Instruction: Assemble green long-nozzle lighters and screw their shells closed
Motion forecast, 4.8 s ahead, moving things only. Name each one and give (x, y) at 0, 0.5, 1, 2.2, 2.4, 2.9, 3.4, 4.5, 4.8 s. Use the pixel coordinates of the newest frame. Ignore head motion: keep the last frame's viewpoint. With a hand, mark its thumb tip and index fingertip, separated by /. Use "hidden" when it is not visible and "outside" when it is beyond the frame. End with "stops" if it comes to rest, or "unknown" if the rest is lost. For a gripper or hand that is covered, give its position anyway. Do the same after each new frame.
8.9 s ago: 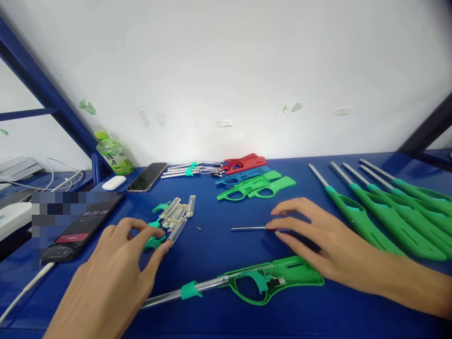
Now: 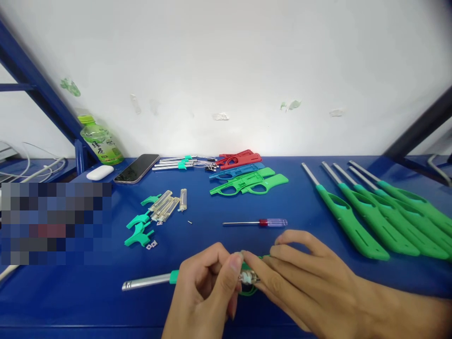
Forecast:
clear lighter fuel tank: (253, 276) (255, 273) (283, 246) (291, 256) (288, 253) (282, 254) stops
small white valve lever: (242, 277) (241, 277) (282, 254) (287, 267) (279, 262) (268, 261) stops
right hand: (267, 280)/(246, 262) (276, 272)/(248, 252) (274, 257)/(281, 255) (280, 261)/(289, 261) (287, 254)/(290, 262) (279, 254)/(278, 259) stops

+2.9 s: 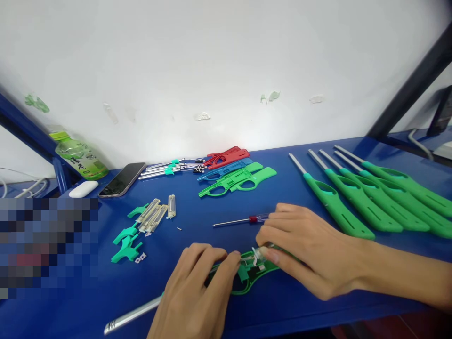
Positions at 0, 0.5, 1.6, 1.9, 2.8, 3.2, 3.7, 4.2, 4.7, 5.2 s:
clear lighter fuel tank: (269, 250) (269, 250) (269, 250) (269, 251) (270, 259) (269, 262) (269, 267) (269, 270) (267, 271) (265, 273)
small white valve lever: (256, 260) (254, 257) (254, 259) (253, 259) (248, 266) stops
left hand: (217, 274)/(238, 257) (218, 271)/(238, 256) (218, 270)/(237, 257) (218, 272)/(238, 258) (221, 273)/(237, 258) (221, 276)/(237, 262) (220, 276)/(236, 263) (220, 276)/(238, 266) stops
right hand: (265, 252)/(267, 256) (263, 251)/(267, 255) (264, 252)/(266, 256) (263, 251)/(265, 255) (261, 267)/(264, 262) (261, 271)/(263, 263) (260, 277)/(261, 266) stops

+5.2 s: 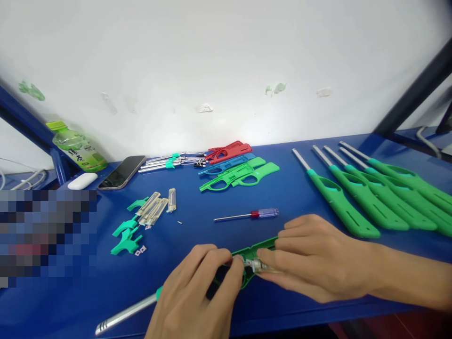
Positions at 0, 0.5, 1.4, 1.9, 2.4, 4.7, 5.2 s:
open green lighter shell with metal nozzle: (239, 261) (240, 261) (239, 260) (238, 260) (237, 263) hidden (226, 266)
clear lighter fuel tank: (268, 268) (267, 269) (265, 269) (265, 270) (266, 262) (260, 250) (259, 250)
small white valve lever: (249, 264) (249, 264) (249, 265) (250, 266) (249, 264) (247, 254) (247, 254)
right hand: (264, 271)/(261, 261) (263, 270)/(263, 261) (261, 270)/(262, 262) (261, 270)/(263, 264) (264, 269)/(262, 261) (258, 259)/(252, 248) (257, 261)/(253, 249)

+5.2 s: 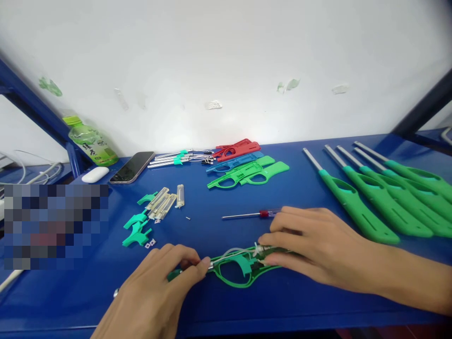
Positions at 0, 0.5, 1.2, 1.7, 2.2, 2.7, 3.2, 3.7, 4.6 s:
clear lighter fuel tank: (269, 249) (271, 252) (271, 252) (271, 254) (272, 255) (273, 258) (273, 259) (274, 259) (276, 263)
small white valve lever: (256, 252) (259, 257) (260, 258) (260, 259) (260, 259) (261, 261) (260, 262) (260, 262) hidden
left hand: (179, 274)/(211, 268) (184, 270)/(212, 252) (185, 272)/(224, 253) (187, 268)/(215, 261) (189, 269)/(215, 262) (188, 267)/(220, 258) (189, 268)/(219, 259) (176, 270)/(227, 252) (185, 268)/(225, 253)
right hand: (267, 260)/(262, 248) (270, 258)/(262, 249) (271, 260)/(261, 247) (275, 260)/(260, 246) (282, 263)/(260, 250) (289, 267)/(263, 253) (286, 266)/(263, 253) (286, 274)/(264, 251) (287, 267)/(258, 267)

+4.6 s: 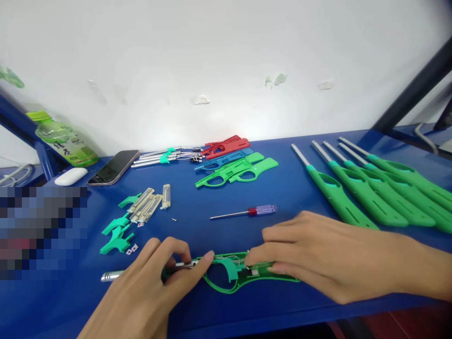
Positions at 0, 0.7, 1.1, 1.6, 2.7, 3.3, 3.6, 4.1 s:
clear lighter fuel tank: (263, 263) (263, 258) (263, 257) (264, 257) stops
right hand: (275, 266)/(246, 267) (277, 269)/(256, 274) (279, 266)/(251, 272) (278, 269)/(254, 273) (274, 271)/(249, 270) (274, 271)/(248, 268) (273, 268)/(247, 257) (272, 265)/(261, 262)

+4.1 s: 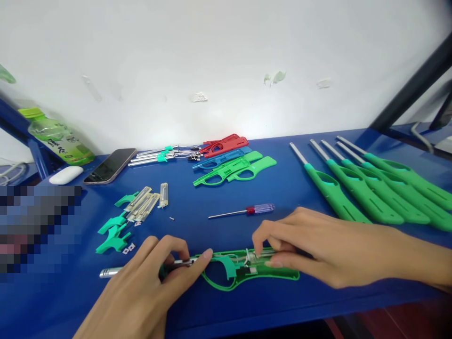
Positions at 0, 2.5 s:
right hand: (270, 264)/(259, 260) (270, 266)/(275, 263)

